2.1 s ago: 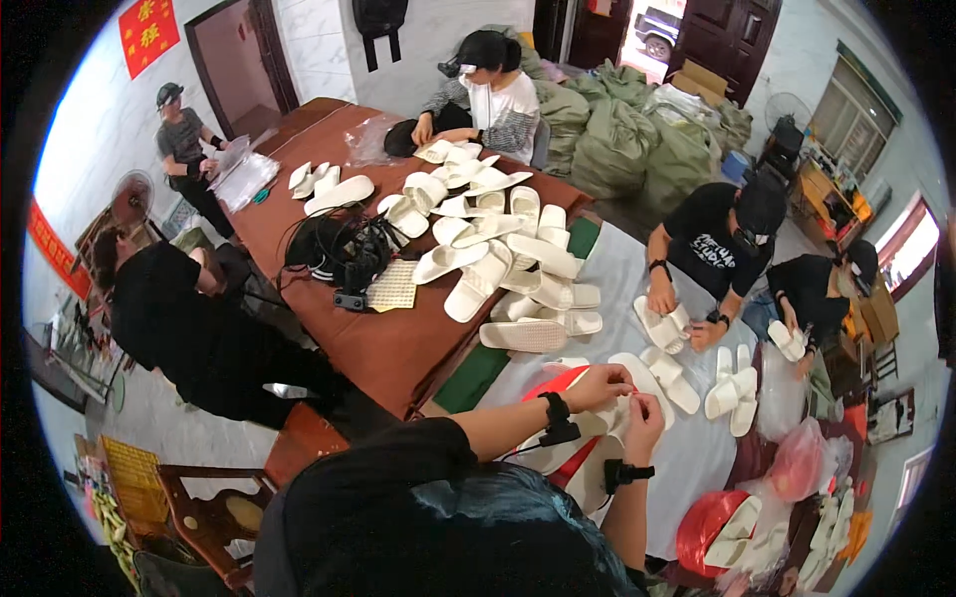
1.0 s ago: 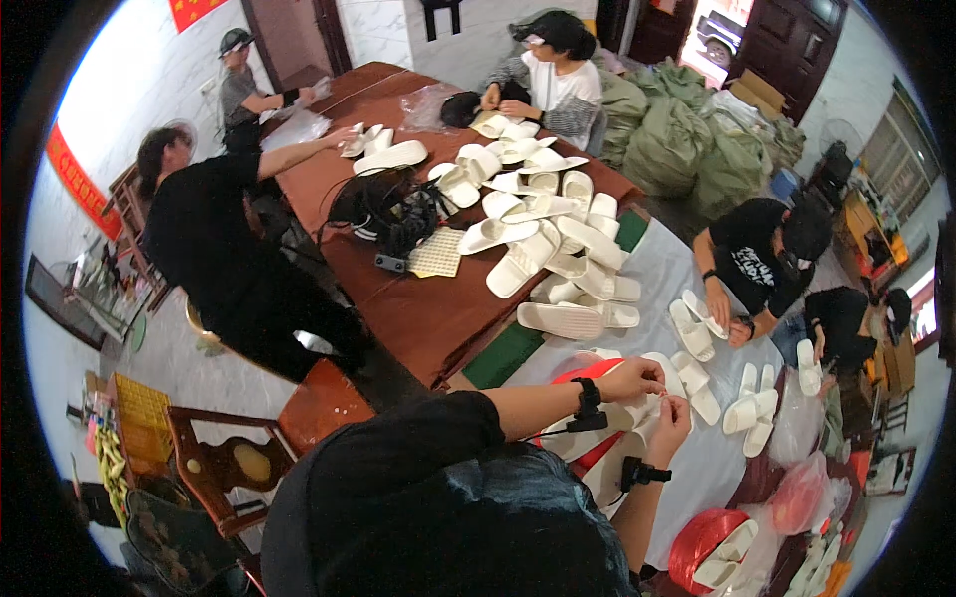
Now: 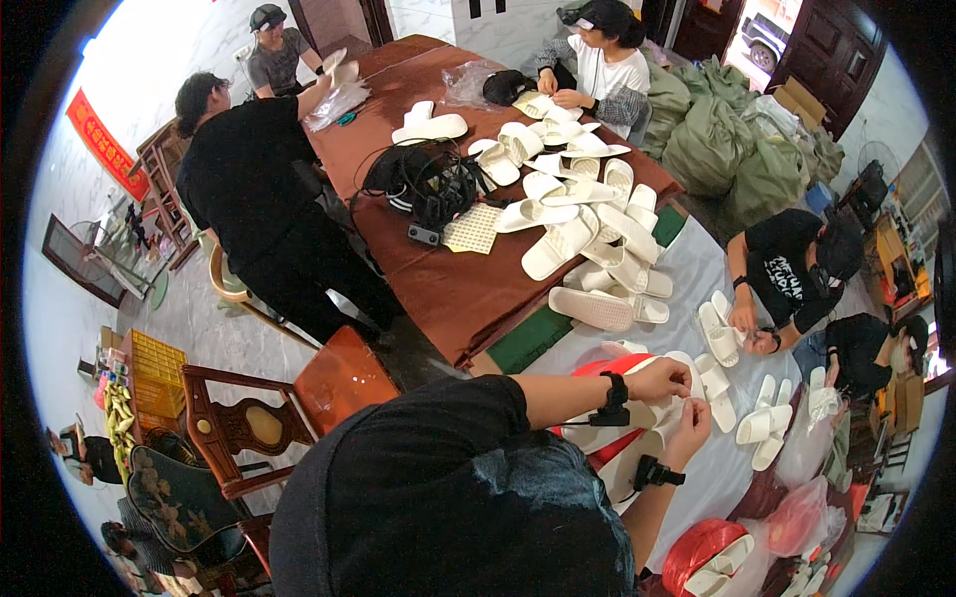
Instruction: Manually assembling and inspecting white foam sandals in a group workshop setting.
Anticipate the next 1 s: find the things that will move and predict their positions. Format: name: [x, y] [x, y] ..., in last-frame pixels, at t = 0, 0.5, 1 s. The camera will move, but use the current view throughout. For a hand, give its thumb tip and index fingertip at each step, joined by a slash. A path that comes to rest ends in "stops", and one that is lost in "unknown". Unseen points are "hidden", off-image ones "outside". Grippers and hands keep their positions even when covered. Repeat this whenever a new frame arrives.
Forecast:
thin red plastic strip: [689, 398] [681, 392] [671, 363]
left hand: [685, 396]/[685, 393] [681, 393]/[678, 393] [682, 349]/[681, 351]
right hand: [690, 402]/[688, 404] [681, 401]/[682, 399] [703, 418]/[714, 407]

